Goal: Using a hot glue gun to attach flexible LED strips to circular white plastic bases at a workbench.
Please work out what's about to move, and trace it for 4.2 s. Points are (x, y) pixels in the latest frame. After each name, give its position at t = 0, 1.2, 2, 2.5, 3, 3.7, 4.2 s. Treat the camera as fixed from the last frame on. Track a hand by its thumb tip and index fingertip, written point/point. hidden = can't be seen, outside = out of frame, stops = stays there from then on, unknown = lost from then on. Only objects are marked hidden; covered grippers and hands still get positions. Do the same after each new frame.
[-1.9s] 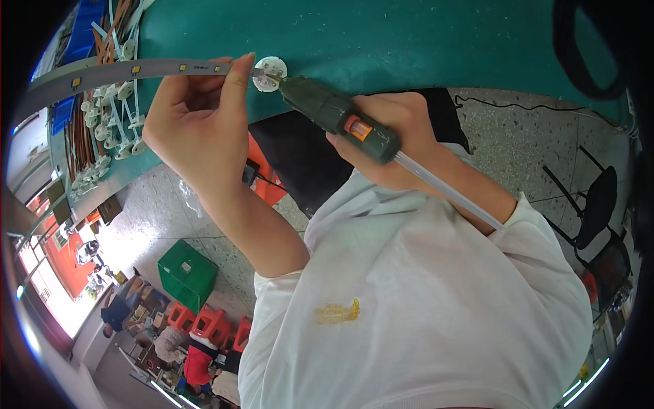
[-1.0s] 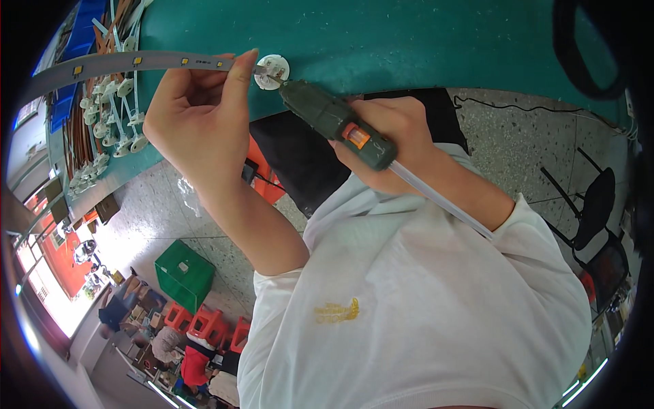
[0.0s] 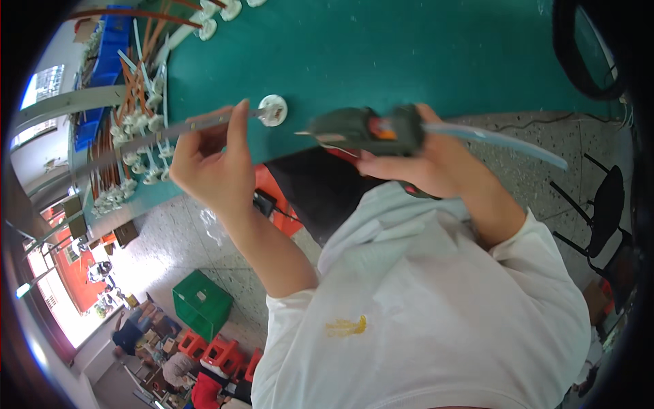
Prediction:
dark green hot glue gun: (366, 131) (470, 61) (466, 59) (469, 60) (474, 51) (472, 54) (477, 60)
LED strip with round white base: (163, 134) outside stops
left hand: (248, 100)/(232, 104) (300, 360)/(303, 344) (270, 337)/(296, 354) (267, 347)/(292, 367) (165, 212)/(180, 242) (162, 122)/(154, 116) (422, 347)/(422, 318)
right hand: (368, 164)/(371, 139) (473, 99)/(458, 75) (469, 93)/(456, 75) (470, 94)/(456, 75) (477, 90)/(456, 63) (476, 89)/(458, 72) (477, 95)/(459, 71)

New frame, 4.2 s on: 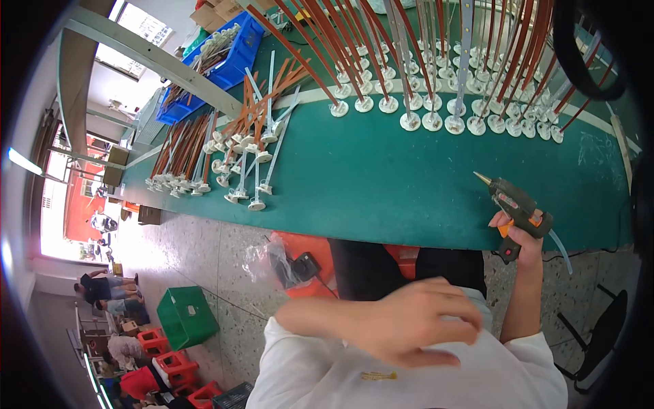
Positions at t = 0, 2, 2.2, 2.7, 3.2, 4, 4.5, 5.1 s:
dark green hot glue gun: (519, 207) (479, 254) (450, 274) (423, 268) (416, 271) (417, 269) (417, 269) (429, 265)
LED strip with round white base: hidden (365, 165) (366, 189) (310, 209) (310, 197) (309, 195) (312, 197) (294, 197)
left hand: (443, 380)/(445, 363) (375, 216)/(372, 213) (382, 225)/(380, 224) (376, 220)/(372, 216) (374, 219)/(369, 213) (372, 219)/(369, 213) (373, 219)/(371, 211) (367, 226)/(368, 215)
right hand: (512, 232)/(505, 213) (476, 265)/(463, 249) (440, 285)/(433, 274) (421, 279)/(424, 270) (419, 282)/(421, 268) (414, 281)/(422, 276) (414, 281)/(421, 276) (425, 276)/(431, 270)

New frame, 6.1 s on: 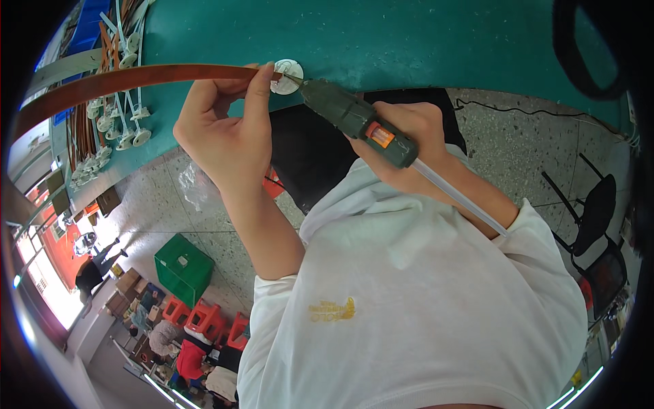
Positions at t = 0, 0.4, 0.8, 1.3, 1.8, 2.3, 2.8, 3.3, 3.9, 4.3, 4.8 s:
dark green hot glue gun: (358, 121) (352, 126) (359, 125) (353, 126) (347, 128) (351, 126) (352, 126) (347, 108) (443, 50) (597, 98) (499, 11)
LED strip with round white base: (143, 75) (144, 76) (144, 78) (139, 81) (135, 85) (136, 83) (132, 84) (117, 158) (96, 151) (113, 310) (81, 148)
right hand: (354, 137)/(364, 129) (353, 140)/(366, 136) (355, 141)/(367, 135) (353, 141)/(370, 138) (351, 141)/(363, 138) (351, 141)/(364, 132) (356, 141)/(369, 135) (364, 124)/(376, 116) (421, 73)/(422, 63) (574, 63)/(568, 55) (471, 26)/(460, 16)

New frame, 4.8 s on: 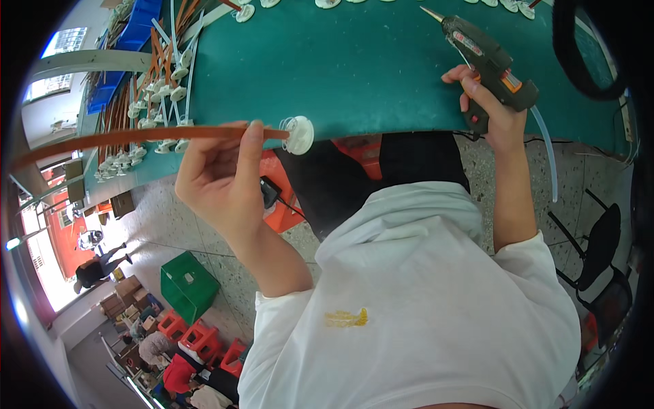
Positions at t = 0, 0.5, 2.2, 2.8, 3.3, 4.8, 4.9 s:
dark green hot glue gun: (488, 63) (473, 72) (478, 91) (365, 161) (359, 159) (357, 156) (354, 151)
LED strip with round white base: (158, 133) outside outside hidden hidden hidden hidden
LED strip with round white base: hidden hidden (124, 103) (194, 116) hidden (186, 122) (180, 111)
left hand: (252, 126)/(235, 123) outside (193, 94)/(186, 89) (289, 116)/(279, 123) unknown
right hand: (466, 79)/(458, 71) (458, 94)/(455, 86) (447, 123)/(445, 117) (361, 175)/(364, 166) (359, 173)/(358, 162) (358, 169)/(368, 167) (358, 166)/(368, 163)

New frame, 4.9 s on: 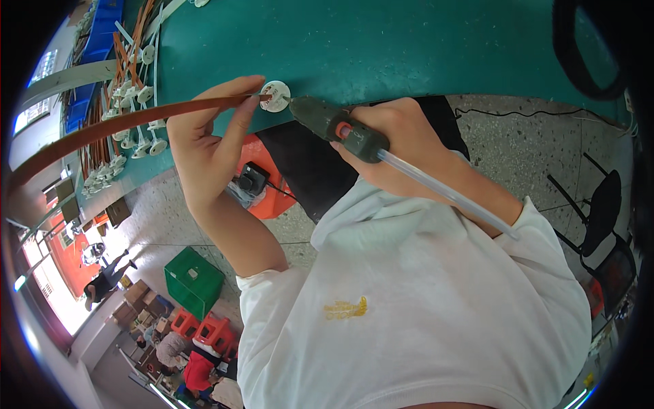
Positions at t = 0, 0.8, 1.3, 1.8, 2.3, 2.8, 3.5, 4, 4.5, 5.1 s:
dark green hot glue gun: (338, 128) (351, 115) (358, 118) (352, 135) (345, 136) (346, 132) (341, 138) (344, 134) (337, 140) (354, 114)
LED strip with round white base: (138, 118) (137, 98) (145, 96) (166, 96) (167, 98) (168, 97) (170, 96) (169, 97) (167, 99) (164, 101)
left hand: (249, 101)/(252, 80) (254, 101)/(249, 91) (264, 91)/(255, 87) (265, 83)/(256, 82) (267, 85)/(256, 82) unknown
right hand: (345, 143)/(355, 139) (351, 139)/(365, 134) (355, 140)/(371, 136) (361, 148)/(366, 138) (358, 152)/(360, 139) (351, 146)/(363, 139) (349, 151)/(360, 145) (352, 151)/(364, 144) (350, 155)/(361, 148) (354, 154)/(353, 139)

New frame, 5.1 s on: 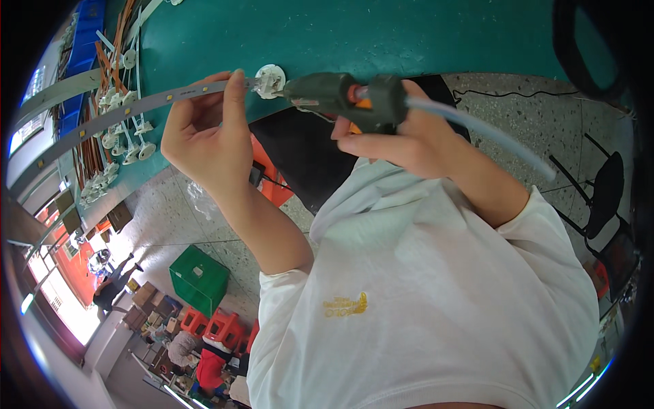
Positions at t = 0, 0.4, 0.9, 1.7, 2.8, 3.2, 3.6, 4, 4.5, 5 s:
dark green hot glue gun: (345, 99) (398, 80) (381, 100) (350, 98) (348, 90) outside outside outside outside (435, 17)
LED strip with round white base: (141, 105) (146, 102) (138, 97) (137, 87) (130, 115) (73, 64) outside outside stops
left hand: (238, 73)/(226, 74) (220, 74)/(209, 76) (235, 70)/(221, 73) (244, 70)/(232, 71) (234, 70)/(223, 72) (158, 22)/(151, 28) outside (152, 23)/(141, 30) (120, 77)/(121, 79) (128, 139)/(121, 139)
right hand: (349, 143)/(346, 127) (408, 136)/(387, 111) (374, 133)/(382, 125) (354, 122)/(363, 118) (349, 133)/(348, 126) (465, 47)/(434, 36) (481, 20)/(451, 21) (483, 23)/(460, 25) (470, 17)/(449, 21) (432, 50)/(414, 45)

